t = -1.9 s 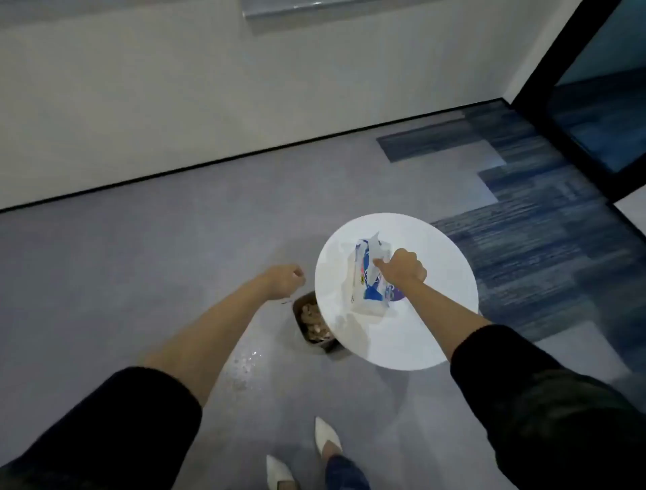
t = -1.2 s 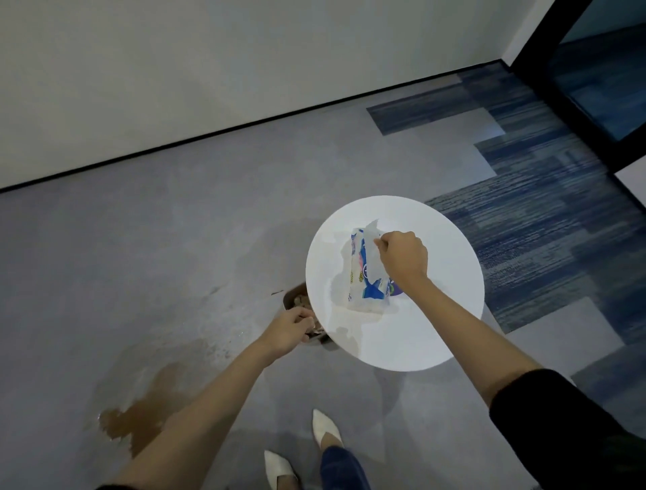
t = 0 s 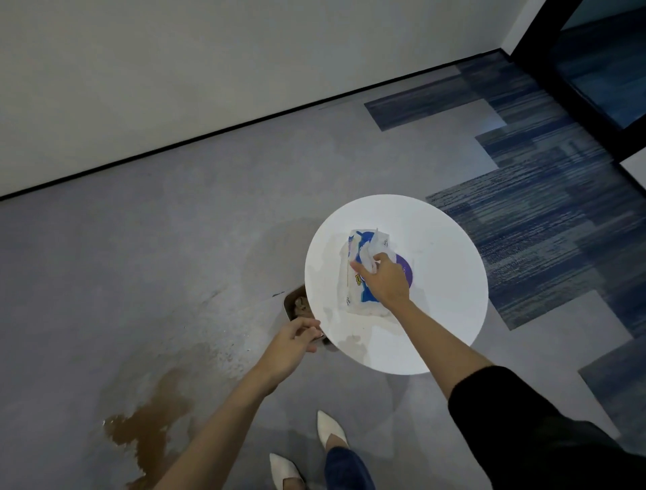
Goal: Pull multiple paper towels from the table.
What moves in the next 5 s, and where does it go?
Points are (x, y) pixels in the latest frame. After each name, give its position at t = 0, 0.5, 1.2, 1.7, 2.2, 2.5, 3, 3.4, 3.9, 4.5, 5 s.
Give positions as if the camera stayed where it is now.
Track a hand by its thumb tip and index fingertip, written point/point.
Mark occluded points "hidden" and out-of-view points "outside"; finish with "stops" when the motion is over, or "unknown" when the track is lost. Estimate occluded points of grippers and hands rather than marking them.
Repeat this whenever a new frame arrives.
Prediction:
white paper towel: (376, 248) (398, 271) (350, 347) (317, 373) (315, 378) (316, 376) (317, 379) (316, 380) (327, 366) (329, 358) (341, 359)
white paper towel: (373, 256) (378, 251) (339, 273) (289, 306) (281, 312) (280, 313) (279, 317) (279, 316) (291, 302) (301, 284) (305, 291)
white paper towel: hidden hidden hidden hidden (369, 261) (369, 261) (375, 262) (379, 257) (373, 260) (383, 254) (370, 239)
left hand: (314, 324)/(321, 322) (338, 304)/(341, 299) (339, 285)/(330, 278) (296, 315)/(279, 307) (288, 320)/(278, 314) (287, 316)/(279, 314) (290, 319)/(277, 314) (291, 320)/(281, 316) (304, 307)/(294, 299) (307, 294)/(300, 282) (301, 293)/(299, 257)
right hand: (357, 259)/(369, 267) (375, 241)/(385, 263) (392, 260)/(409, 269) (370, 263)/(385, 262) (366, 271)/(370, 264) (368, 267)/(379, 260) (364, 276)/(370, 272) (373, 275)/(374, 271) (386, 262)/(391, 257) (413, 241)/(417, 244) (428, 232)/(424, 232)

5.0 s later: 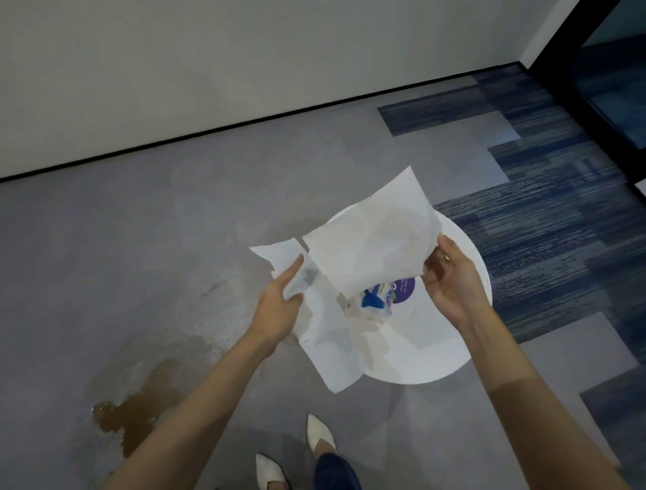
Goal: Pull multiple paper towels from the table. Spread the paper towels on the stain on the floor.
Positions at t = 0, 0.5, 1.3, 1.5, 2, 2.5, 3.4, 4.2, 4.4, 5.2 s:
white paper towel: (335, 362) (307, 389) (255, 410) (247, 412) (215, 425) (121, 454) (158, 434) (183, 470) (186, 471) hidden
white paper towel: (373, 237) (329, 291) (274, 331) (269, 331) (208, 337) (90, 418) (145, 411) (155, 456) (154, 460) (146, 485)
white paper towel: hidden hidden (376, 272) (377, 264) (274, 234) (108, 327) (134, 380) (170, 405) (166, 400) (171, 389)
left hand: (299, 289)/(299, 253) (302, 290)/(304, 294) (258, 314)/(258, 314) (247, 313)/(249, 313) (178, 329)/(141, 300) (81, 374)/(93, 351) (119, 396)/(129, 393) (151, 464)/(147, 461) (146, 471)/(142, 467) outside/(135, 489)
right hand: (434, 235)/(430, 235) (375, 276)/(369, 270) (383, 260)/(387, 262) (388, 234)/(391, 244) (297, 198)/(292, 209) (156, 281)/(143, 293) (151, 352)/(156, 349) (164, 384)/(171, 380) (161, 381)/(168, 376) (161, 368)/(154, 361)

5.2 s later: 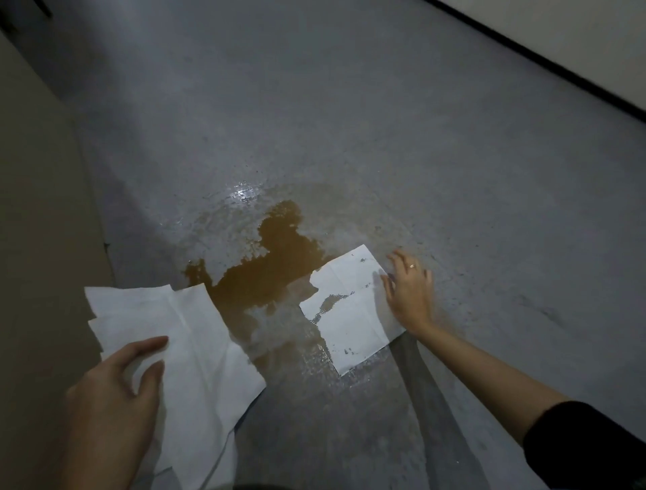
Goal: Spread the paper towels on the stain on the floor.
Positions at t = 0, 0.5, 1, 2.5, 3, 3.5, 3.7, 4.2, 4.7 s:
white paper towel: hidden hidden (225, 469) (228, 436) (265, 395) (268, 382) (272, 387) (269, 387) (271, 392)
white paper towel: hidden hidden hidden (294, 382) (191, 377) (188, 367) (191, 365) (194, 359) (197, 358)
white paper towel: (182, 369) (184, 356) (258, 338) (238, 333) (267, 246) (281, 235) (282, 237) (280, 236) (289, 241)
left hand: (165, 363)/(173, 338) (179, 341)/(193, 317) (205, 311)/(175, 265) (178, 368)/(190, 357) (166, 378)/(168, 356) (167, 373)/(163, 364) (165, 380)/(170, 366) (174, 367)/(173, 356) (169, 371)/(167, 361)
right hand: (384, 275)/(391, 257) (336, 302)/(344, 279) (308, 306)/(293, 308) (275, 287)/(278, 284) (294, 212)/(298, 220) (314, 216)/(316, 223) (315, 222)/(319, 227) (310, 257)/(324, 243) (325, 262)/(346, 256)

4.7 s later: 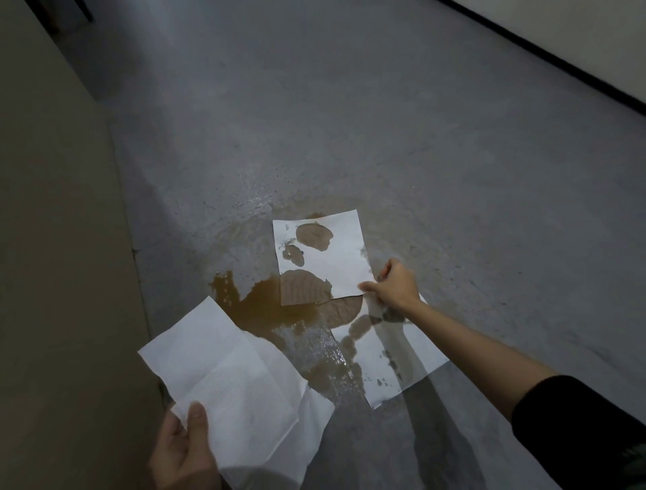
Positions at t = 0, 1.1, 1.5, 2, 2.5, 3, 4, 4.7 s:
white paper towel: (306, 429) (338, 486) outside outside hidden hidden hidden hidden
white paper towel: (228, 386) (282, 406) (294, 448) (281, 438) hidden hidden hidden (245, 302)
left hand: (201, 401)/(197, 387) (220, 428)/(227, 416) (241, 481)/(246, 474) (219, 478)/(238, 467) unknown
right hand: (358, 283)/(381, 277) (329, 349)/(324, 342) (331, 389)/(328, 374) (315, 357)/(314, 360) unknown

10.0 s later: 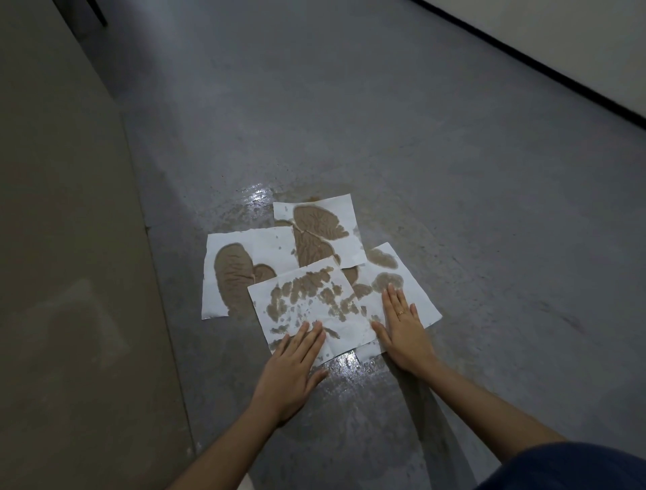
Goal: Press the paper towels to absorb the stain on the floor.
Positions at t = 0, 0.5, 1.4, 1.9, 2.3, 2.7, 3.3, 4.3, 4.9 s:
white paper towel: (323, 231) (323, 231) (323, 231) (317, 229) (317, 229) (315, 227) (309, 227) stops
white paper towel: (391, 298) (390, 297) (392, 317) stops
left hand: (327, 366)/(321, 331) (326, 365)/(320, 331) (300, 266)/(281, 246) (308, 249)/(283, 228) (310, 251)/(282, 227) stops
right hand: (374, 318)/(386, 289) (374, 318)/(385, 288) (352, 252)/(359, 226) (331, 228)/(338, 204) (324, 223)/(340, 202) (317, 219)/(336, 200) (299, 212)/(312, 192) (295, 213)/(298, 194) (311, 214)/(310, 192)

